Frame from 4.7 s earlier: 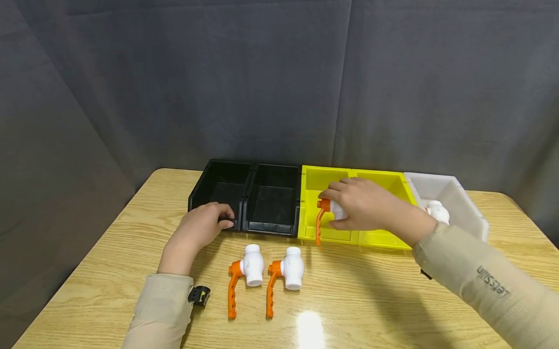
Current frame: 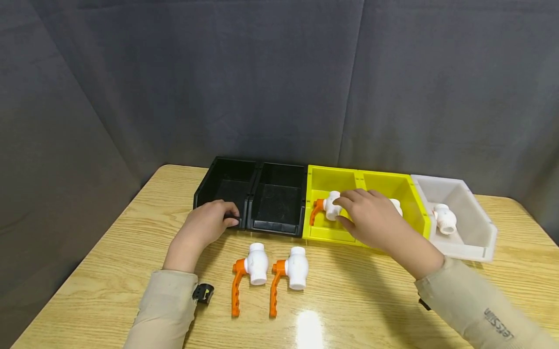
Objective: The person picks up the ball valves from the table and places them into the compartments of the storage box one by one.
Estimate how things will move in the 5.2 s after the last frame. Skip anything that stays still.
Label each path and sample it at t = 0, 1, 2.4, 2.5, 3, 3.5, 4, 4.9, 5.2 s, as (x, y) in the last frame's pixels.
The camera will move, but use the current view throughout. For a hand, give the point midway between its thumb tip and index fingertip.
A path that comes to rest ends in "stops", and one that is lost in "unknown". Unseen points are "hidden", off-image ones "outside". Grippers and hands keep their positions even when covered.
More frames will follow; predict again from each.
left hand: (242, 218) (242, 217) (242, 217) (242, 218) (242, 218) (241, 216) (242, 206) (255, 199) (262, 208)
right hand: (336, 210) (367, 214) (437, 210) (440, 211) (436, 226) (431, 241) stops

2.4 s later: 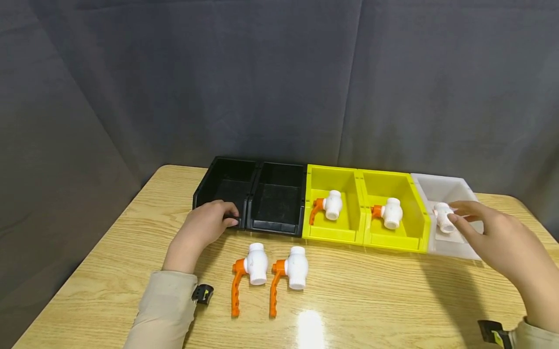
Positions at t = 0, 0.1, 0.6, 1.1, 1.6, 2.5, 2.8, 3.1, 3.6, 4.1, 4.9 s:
left hand: (241, 217) (241, 218) (241, 218) (241, 216) (241, 205) (254, 199) (261, 208) (275, 223) (293, 241) (308, 256) (308, 270)
right hand: (437, 209) (440, 210) (436, 225) (431, 240) stops

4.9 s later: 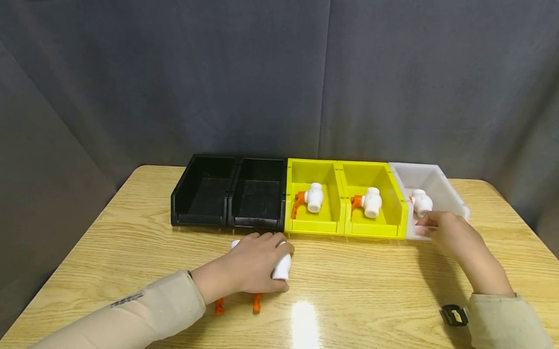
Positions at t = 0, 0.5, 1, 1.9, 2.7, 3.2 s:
white ball valve with orange handle: (278, 264) (278, 264) (277, 264) (265, 216) (264, 184) (266, 177)
left hand: (291, 264) (291, 267) (291, 265) (279, 219) (277, 189) (278, 182)

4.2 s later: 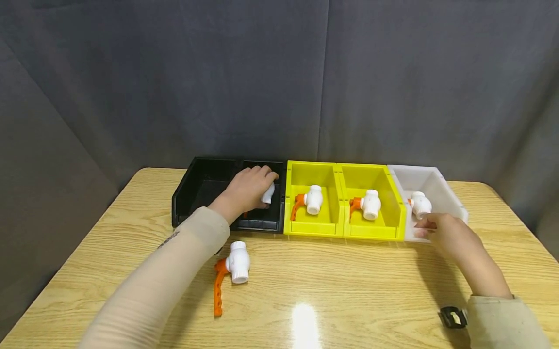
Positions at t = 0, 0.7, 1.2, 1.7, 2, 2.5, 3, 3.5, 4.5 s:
left hand: (275, 191) (272, 196) (272, 197) (274, 195) (274, 193) (274, 207) (263, 217) (258, 234) (259, 262)

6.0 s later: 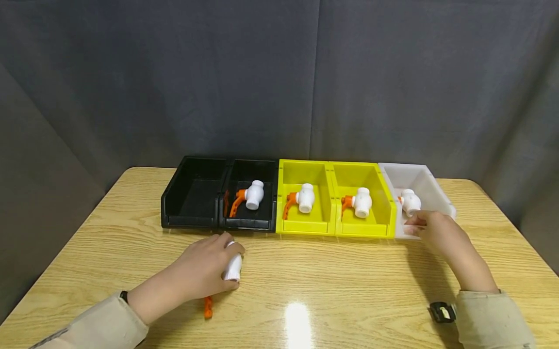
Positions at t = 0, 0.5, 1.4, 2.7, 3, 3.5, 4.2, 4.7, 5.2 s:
white ball valve with orange handle: (229, 263) (229, 256) (213, 228) (204, 179) (204, 177) (201, 176) (202, 185) (204, 189) (206, 192)
left hand: (245, 264) (243, 258) (227, 231) (218, 185) (218, 183) (214, 182) (215, 189) (217, 191) (219, 193)

